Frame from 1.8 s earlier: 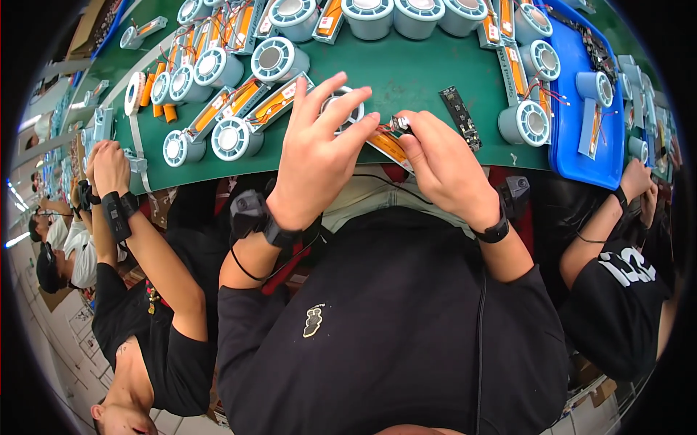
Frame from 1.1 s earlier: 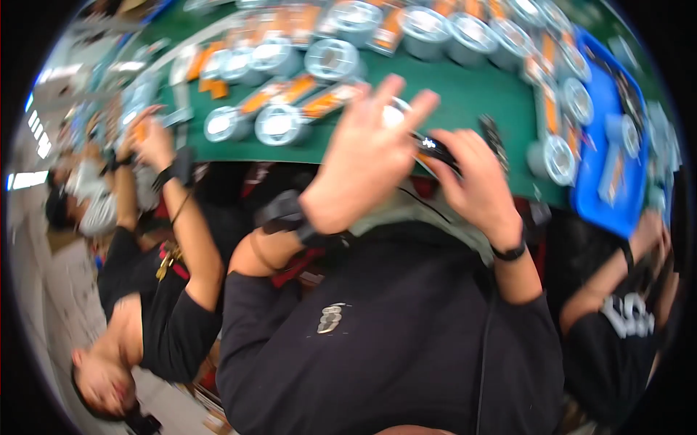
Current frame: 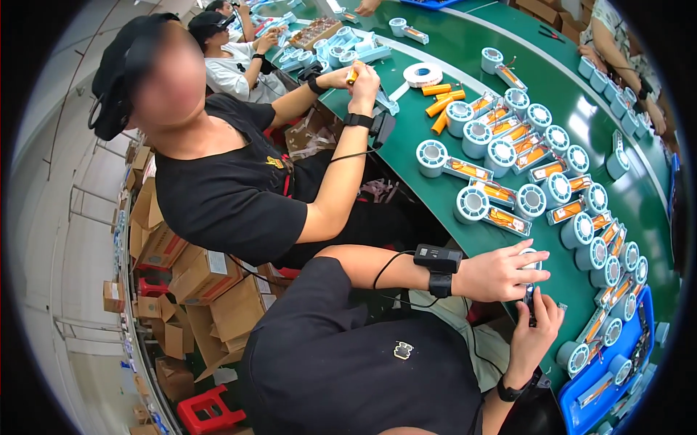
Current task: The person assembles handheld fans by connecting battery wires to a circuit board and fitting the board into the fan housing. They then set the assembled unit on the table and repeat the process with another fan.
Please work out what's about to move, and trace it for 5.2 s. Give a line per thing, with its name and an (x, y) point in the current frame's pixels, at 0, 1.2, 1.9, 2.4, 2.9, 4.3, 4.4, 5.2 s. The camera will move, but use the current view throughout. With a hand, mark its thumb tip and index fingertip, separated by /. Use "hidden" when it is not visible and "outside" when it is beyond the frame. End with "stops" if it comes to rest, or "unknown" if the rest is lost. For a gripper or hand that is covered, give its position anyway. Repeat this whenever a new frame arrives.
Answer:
light blue handheld fan housing: (529, 278) (560, 292) (622, 257) (645, 234) (654, 201) hidden hidden hidden
black circuit board: (530, 304) (549, 316) (619, 288) (645, 249) (658, 211) hidden hidden hidden
light blue handheld fan housing: (499, 66) (499, 66) (499, 66) (499, 66) hidden (569, 280) (546, 308) (562, 290)
black circuit board: (555, 314) (555, 314) (555, 314) (555, 314) (555, 314) (551, 307) (545, 318) (518, 287)
left hand: (519, 291)/(515, 284) (541, 298)/(546, 299) (596, 251)/(604, 262) (620, 215)/(632, 227) (634, 187)/(648, 201) (573, 255)/(583, 270) (548, 289)/(552, 302) (516, 303)/(539, 286)
right hand: (523, 306)/(538, 289) (557, 326)/(551, 305) (542, 325)/(544, 311) (535, 324)/(536, 318) (534, 325)/(537, 318) (531, 327)/(557, 312) (532, 330)/(554, 314) (515, 325)/(534, 312)

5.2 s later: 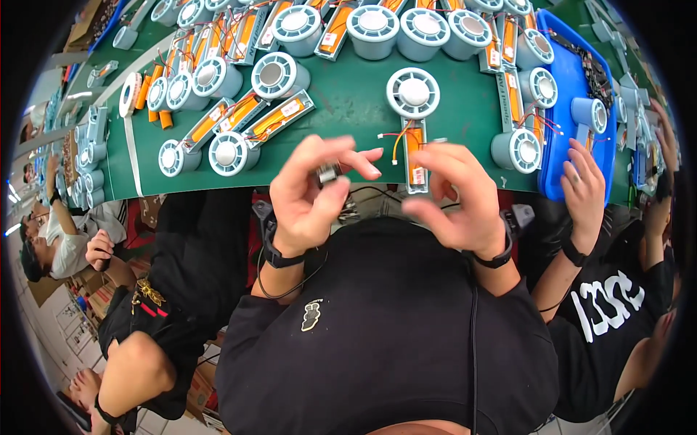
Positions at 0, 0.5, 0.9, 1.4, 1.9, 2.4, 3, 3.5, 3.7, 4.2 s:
black circuit board: (335, 187) (373, 134) (388, 131) (391, 131) (382, 153) (370, 137) (385, 131) (389, 126) (390, 133) hidden
left hand: (362, 192)/(364, 154) (375, 133)/(374, 99) (388, 140)/(394, 114) (385, 140)/(398, 121) (371, 154)/(387, 140) (368, 147)/(369, 121) (384, 142)/(390, 113) (388, 141)/(393, 112) (387, 148)/(396, 118) (390, 135)/(402, 116)
right hand: (399, 197)/(400, 173) (404, 135)/(402, 123) (401, 131)/(400, 120) (403, 137)/(404, 129) (388, 151)/(408, 138) (412, 144)/(416, 130) (407, 137)/(406, 122) (410, 129)/(401, 118) (410, 131)/(400, 123) (403, 136)/(396, 117)

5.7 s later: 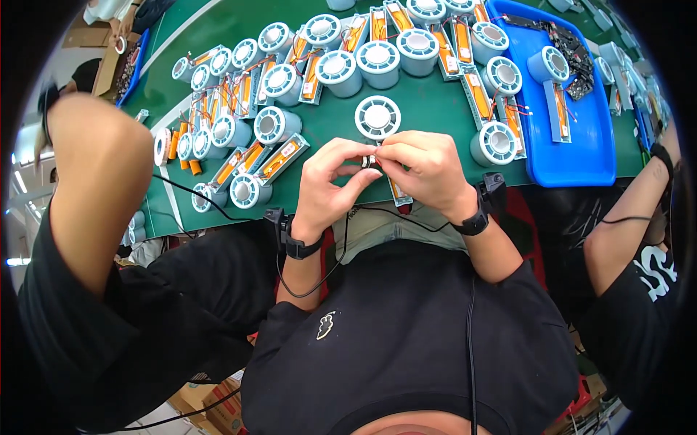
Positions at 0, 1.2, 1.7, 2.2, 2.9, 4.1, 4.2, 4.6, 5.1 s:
light blue handheld fan housing: (381, 133) (381, 133) (381, 133) (393, 148) (396, 149) (386, 142) (393, 140) (395, 142) (257, 4)
black circuit board: (369, 162) (383, 175) (397, 169) (408, 161) (421, 150) (396, 154) (409, 157) (425, 161) outside
left hand: (375, 174)/(373, 149) (371, 165)/(375, 160) (159, 427)/outside (383, 151)/(398, 131) (396, 145)/(394, 139) (385, 160)/(387, 153) (387, 160)/(387, 154) (372, 144)/(380, 144) (262, 5)/(265, 2)
right hand: (379, 159)/(382, 152) (382, 181)/(400, 171) (393, 174)/(395, 168) (406, 173)/(427, 170) (422, 159)/(416, 139) (428, 160)/(420, 141) (430, 166)/(419, 147) (433, 158)/(424, 131) (410, 173)/(403, 156)

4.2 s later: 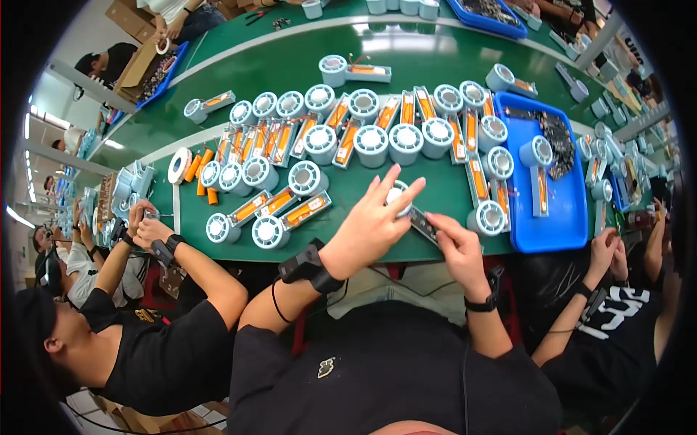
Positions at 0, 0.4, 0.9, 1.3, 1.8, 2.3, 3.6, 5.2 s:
light blue handheld fan housing: (412, 211) (419, 213) (311, 61) (353, 59) (353, 59) (353, 59) (353, 59) hidden
black circuit board: (426, 226) (445, 228) (327, 55) (372, 52) (372, 52) (372, 52) (372, 52) hidden
light blue handheld fan housing: (348, 71) (348, 71) (348, 71) (422, 71) (440, 228) (395, 213) stops
black circuit board: hidden hidden hidden hidden (552, 174) (555, 171) (356, 242) (333, 236)
left hand: (399, 228)/(400, 223) (392, 212)/(400, 213) (308, 61)/(310, 59) (387, 79)/(384, 67) (401, 201)/(427, 195) (353, 228)/(371, 225) (344, 258)/(334, 250) (296, 245)/(332, 225)
right hand: (432, 237)/(425, 220) (436, 230)/(431, 207) (415, 242)/(411, 227) (524, 212)/(520, 204) (549, 174)/(551, 163) (555, 177)/(554, 165) (391, 254)/(383, 235) (406, 233)/(400, 223)

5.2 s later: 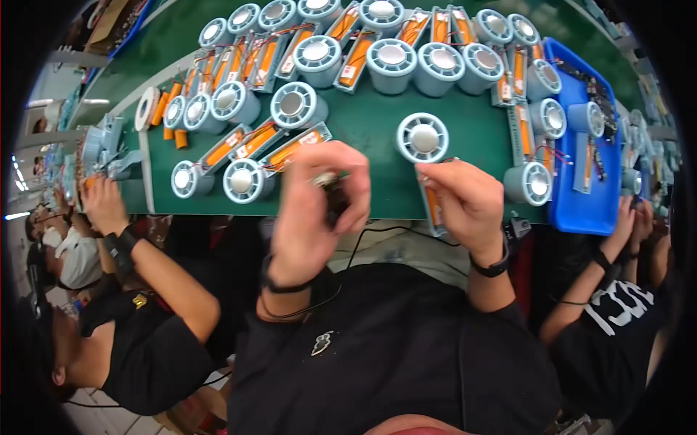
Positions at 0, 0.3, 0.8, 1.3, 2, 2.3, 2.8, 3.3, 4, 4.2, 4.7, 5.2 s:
black circuit board: (333, 196) (387, 178) (393, 185) (373, 191) (393, 179) (398, 184) (406, 196) (377, 187) (378, 181) (385, 159) (380, 155) (379, 153)
left hand: (273, 213)/(330, 176) (378, 185)/(395, 167) (387, 192)/(400, 176) (388, 194)/(390, 170) (400, 195)/(398, 160) (400, 197)/(401, 164) (403, 197)/(411, 181) (383, 195)/(390, 172) (392, 203)/(403, 177) (396, 202)/(407, 174) (395, 196)/(404, 176) (393, 195)/(403, 177)
right hand: (425, 183)/(419, 170) (405, 183)/(405, 175) (404, 184)/(408, 181) (430, 178)/(436, 169) (416, 172)/(409, 158) (419, 183)/(411, 170) (416, 197)/(411, 184) (433, 180)/(437, 167) (422, 182)/(420, 178) (420, 185)/(416, 182) (415, 187)/(414, 177) (413, 189)/(409, 180)

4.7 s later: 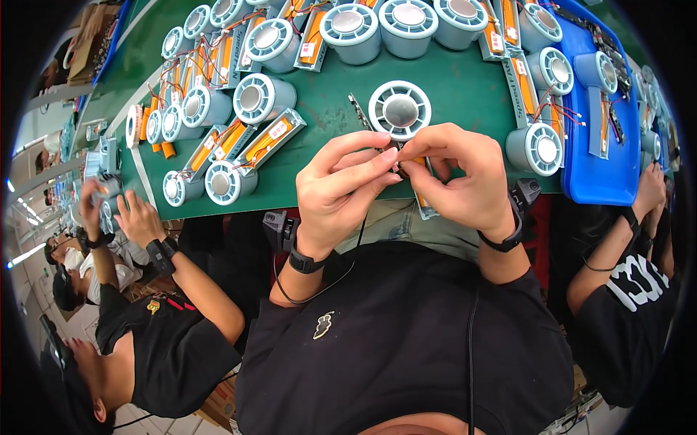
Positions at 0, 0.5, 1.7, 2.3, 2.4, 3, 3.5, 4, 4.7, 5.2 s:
light blue handheld fan housing: (405, 133) (405, 133) (405, 133) (405, 133) (419, 149) (422, 155) (413, 135) (404, 129) (431, 145) outside
black circuit board: (368, 128) (366, 126) (363, 124) (463, 160) (452, 157) (444, 150) (451, 154) (435, 143) (446, 153) outside
left hand: (390, 173)/(396, 152) (388, 172)/(396, 153) (389, 168)/(395, 151) (418, 153)/(445, 115) (411, 128)/(446, 109) (423, 151)/(421, 142) (402, 156)/(411, 136) (394, 145)/(407, 135) (411, 146)/(412, 143) outside
right hand: (412, 163)/(408, 152) (410, 164)/(401, 157) (411, 180)/(395, 149) (438, 178)/(452, 169) (437, 183)/(453, 170) (449, 168)/(447, 145) (447, 167)/(452, 144) (432, 152)/(439, 127) (452, 149)/(442, 125) (451, 154)/(446, 131)

